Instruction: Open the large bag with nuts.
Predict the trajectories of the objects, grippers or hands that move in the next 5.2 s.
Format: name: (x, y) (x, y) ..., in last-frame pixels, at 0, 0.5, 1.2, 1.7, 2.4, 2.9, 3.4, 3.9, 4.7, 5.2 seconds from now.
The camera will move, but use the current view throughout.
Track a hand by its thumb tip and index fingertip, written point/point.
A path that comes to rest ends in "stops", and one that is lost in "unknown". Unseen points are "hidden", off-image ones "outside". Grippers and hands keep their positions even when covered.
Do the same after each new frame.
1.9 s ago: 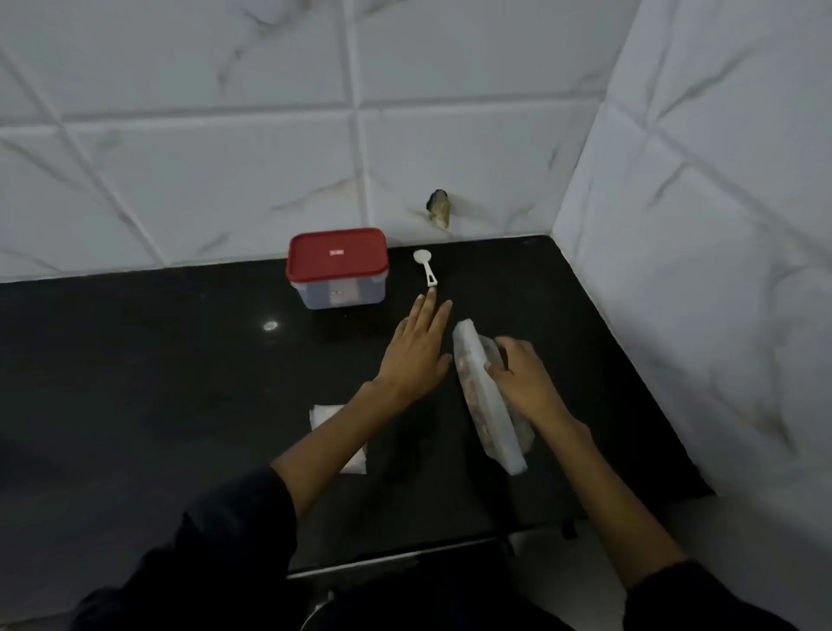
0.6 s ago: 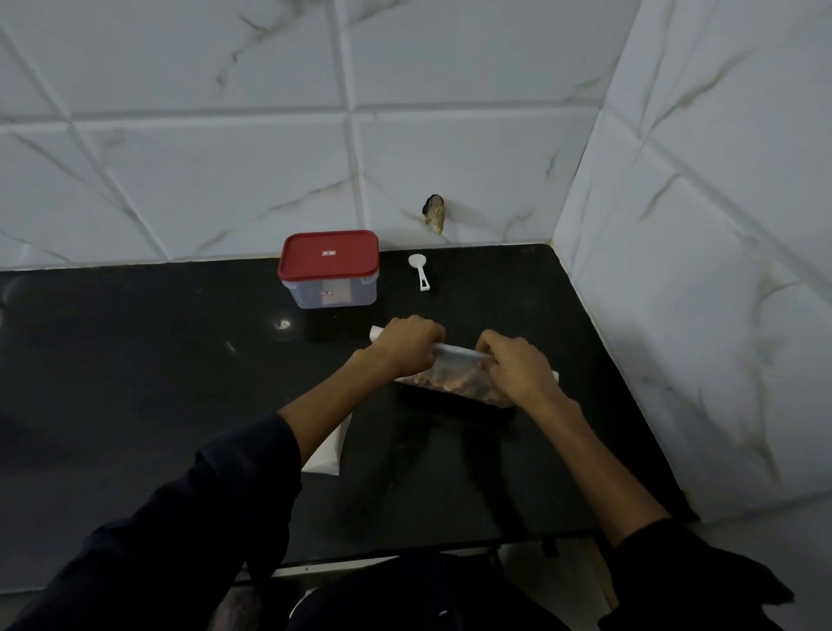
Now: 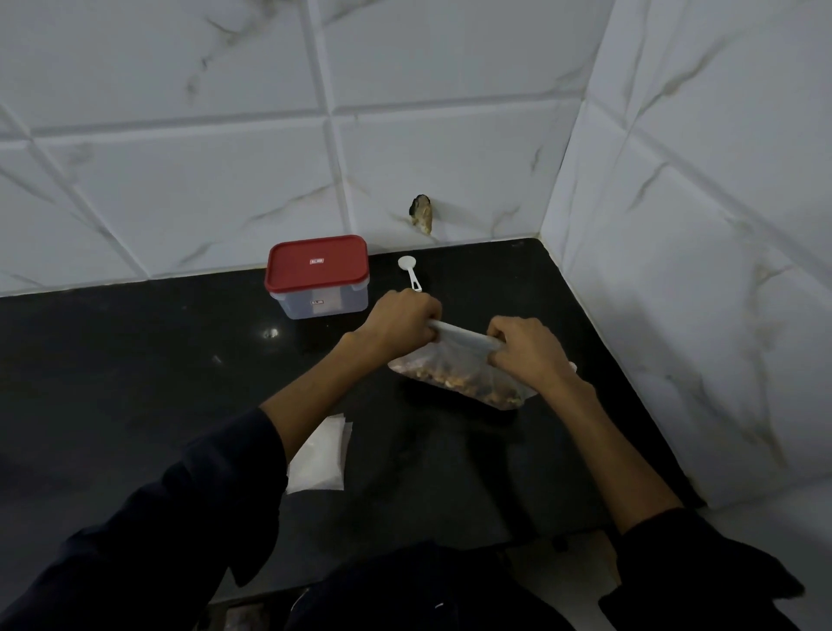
large clear zip bag of nuts: (463, 366) (458, 351) (456, 338) (457, 331) (444, 335) (434, 334) (435, 336) (435, 335) (441, 343) (453, 338)
left hand: (437, 330)/(433, 325) (421, 305)/(420, 299) (423, 275)/(420, 266) (424, 259)/(425, 250) (432, 228)/(421, 249) (422, 236)/(434, 252) (440, 243)/(439, 255) (438, 243)/(435, 255) (443, 253)/(449, 268) (432, 244)/(427, 261)
right hand: (490, 354)/(488, 343) (479, 328)/(481, 315) (466, 295)/(467, 285) (461, 288)/(465, 269) (422, 284)/(428, 258) (429, 263)/(431, 247) (449, 258)/(436, 254) (447, 254)/(435, 256) (450, 257)/(440, 269) (465, 246)/(462, 259)

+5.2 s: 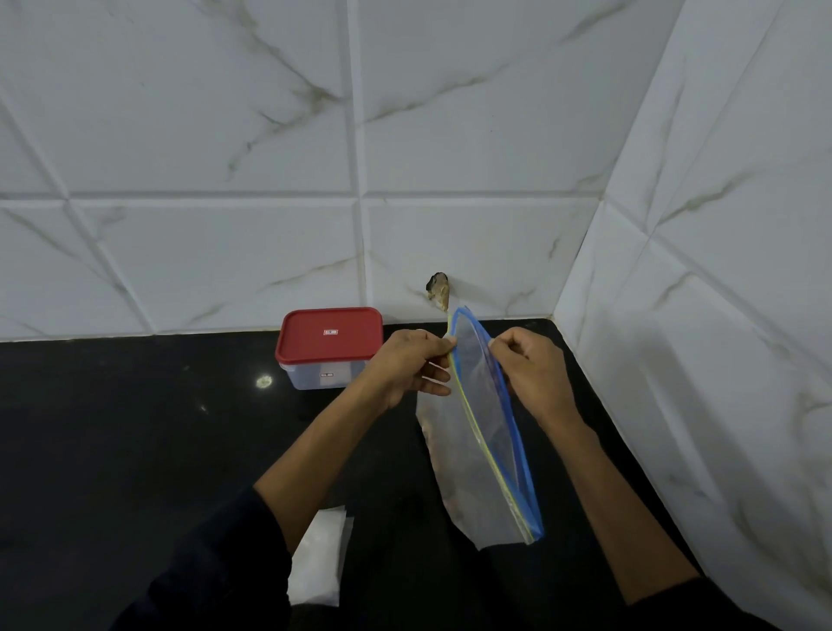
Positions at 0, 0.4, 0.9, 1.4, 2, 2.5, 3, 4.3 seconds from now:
large clear zip bag of nuts: (476, 440) (481, 441) (479, 434) (470, 407) (477, 417) stops
left hand: (458, 337)/(452, 353) (464, 322)/(453, 300) (457, 325)/(457, 305) (465, 298)/(463, 297) (469, 309)/(469, 309) (460, 338)/(461, 327) (466, 299)/(462, 321) (452, 335)/(455, 325)
right hand: (492, 342)/(488, 355) (477, 340)/(477, 348) (482, 329)/(484, 322) (493, 310)/(491, 307) (491, 300)/(495, 299) (496, 297)/(497, 296) (498, 306)/(492, 321) (491, 342)/(497, 353)

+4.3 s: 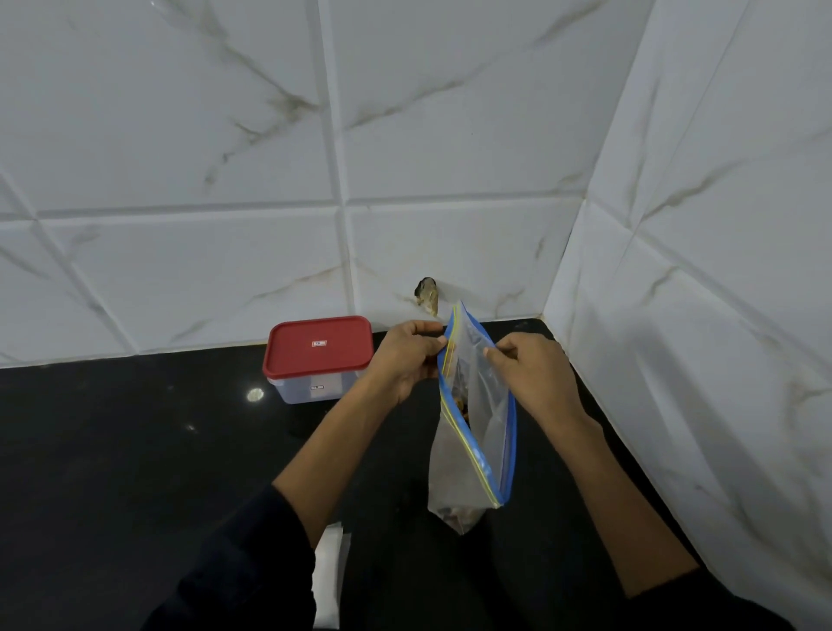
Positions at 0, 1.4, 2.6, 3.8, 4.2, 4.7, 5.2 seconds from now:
large clear zip bag of nuts: (471, 424) (455, 422) (446, 419) (450, 425) (448, 424) (451, 431) (460, 423)
left hand: (443, 341)/(445, 331) (449, 434)/(449, 449) (414, 405)/(420, 417) (423, 382)/(422, 382) (424, 346)/(429, 348) (437, 327)/(452, 336) (440, 327)/(436, 334)
right hand: (483, 347)/(489, 357) (459, 407)/(458, 414) (472, 433)/(464, 433) (462, 399)/(447, 402) (442, 338)/(448, 345) (444, 325)/(438, 335) (462, 325)/(463, 332)

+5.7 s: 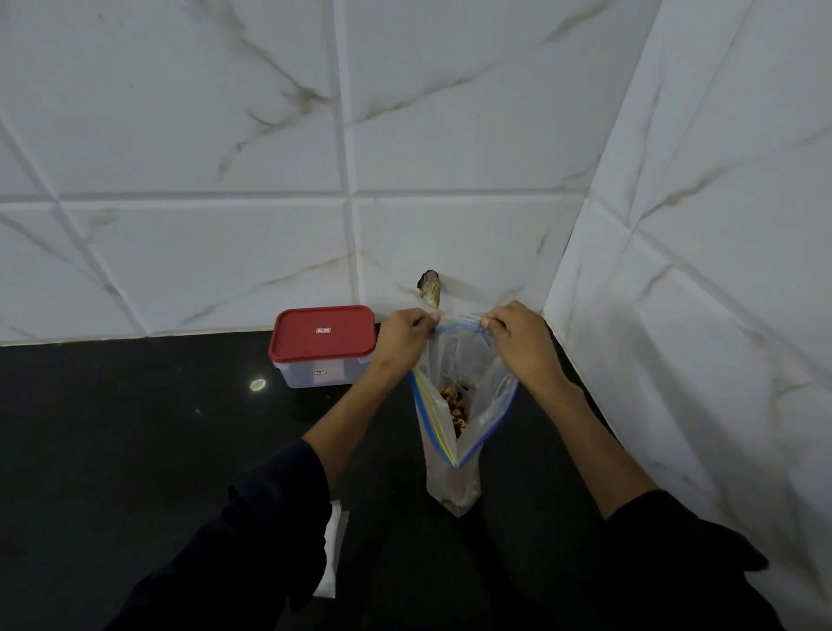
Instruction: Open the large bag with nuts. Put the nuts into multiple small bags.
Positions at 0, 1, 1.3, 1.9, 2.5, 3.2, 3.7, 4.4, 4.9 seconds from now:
large clear zip bag of nuts: (458, 411) (459, 415) (452, 415) (452, 415) (451, 408) (446, 405) (438, 404) (440, 412) (450, 419)
left hand: (435, 314)/(431, 340) (427, 360)/(440, 358) (424, 361)/(436, 350) (440, 400)/(427, 384) (420, 384)/(410, 369) (444, 431)/(451, 452) (421, 428)/(432, 418) (389, 371)/(394, 381) (428, 378)/(436, 377)
right hand: (487, 318)/(484, 328) (476, 341)/(467, 349) (468, 363)/(478, 380) (476, 354)/(462, 360) (466, 402)/(458, 413) (457, 427)/(453, 429) (466, 437)/(460, 434) (483, 401)/(468, 409) (467, 373)/(456, 378)

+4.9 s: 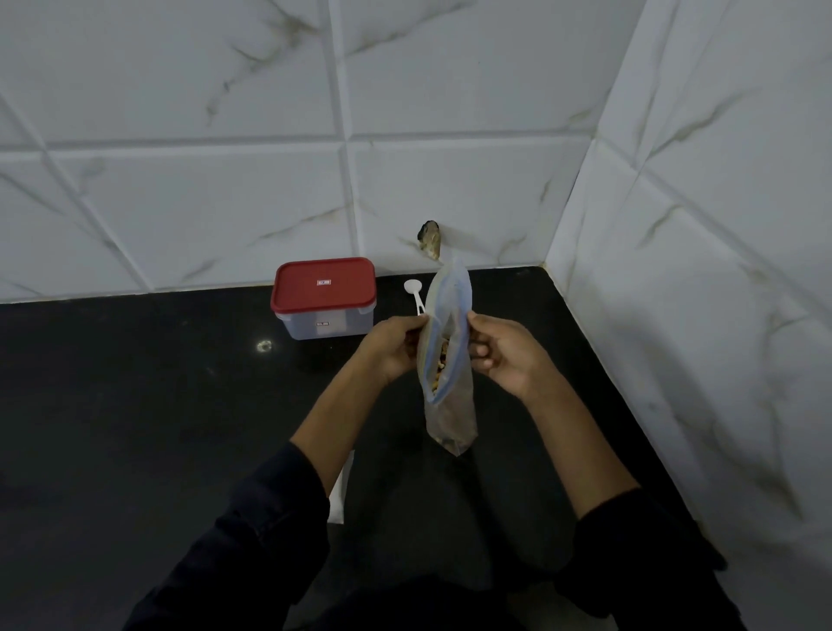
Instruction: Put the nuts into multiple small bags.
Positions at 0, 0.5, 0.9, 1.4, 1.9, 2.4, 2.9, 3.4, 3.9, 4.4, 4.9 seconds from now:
left hand: (427, 323)/(436, 323) (445, 292)/(464, 300) (441, 294)/(459, 306) (461, 312)/(443, 313) (446, 281)/(450, 278) (448, 284)/(449, 301) (443, 304)/(445, 320) (424, 321)/(435, 321) (427, 326)/(436, 333) (439, 385)/(430, 414) (424, 371)/(426, 396)
right hand: (466, 317)/(455, 322) (477, 296)/(478, 315) (483, 307)/(492, 304) (487, 278)/(489, 279) (496, 284)/(494, 283) (490, 297)/(487, 299) (488, 310)/(472, 310) (475, 317)/(478, 334) (485, 315)/(477, 321) (444, 366)/(451, 378) (452, 365)/(444, 372)

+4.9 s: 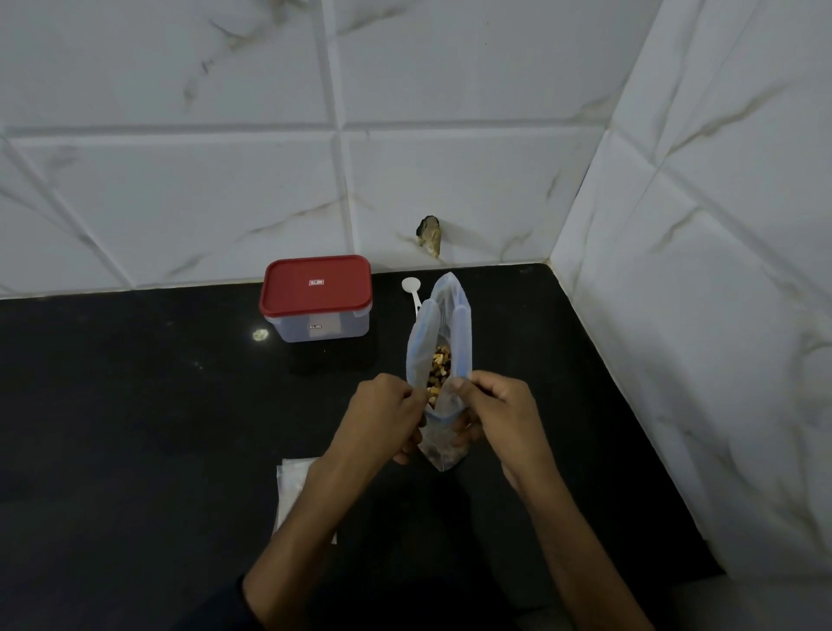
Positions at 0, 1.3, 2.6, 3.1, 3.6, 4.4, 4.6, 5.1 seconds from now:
large clear zip bag of nuts: (441, 371) (442, 376) (450, 380) (454, 381) (450, 381) (450, 394) stops
left hand: (423, 389)/(424, 416) (401, 334)/(398, 360) (422, 343)/(436, 336) (425, 346)/(437, 350) (435, 305)/(437, 299) (441, 312)/(447, 328) (434, 323)/(437, 335) (425, 339)/(436, 339)
right hand: (453, 384)/(445, 391) (484, 343)/(476, 368) (477, 359)/(468, 362) (467, 320)/(468, 330) (483, 317)/(481, 305) (486, 335)/(471, 336) (488, 342)/(470, 340) (480, 332)/(464, 338)

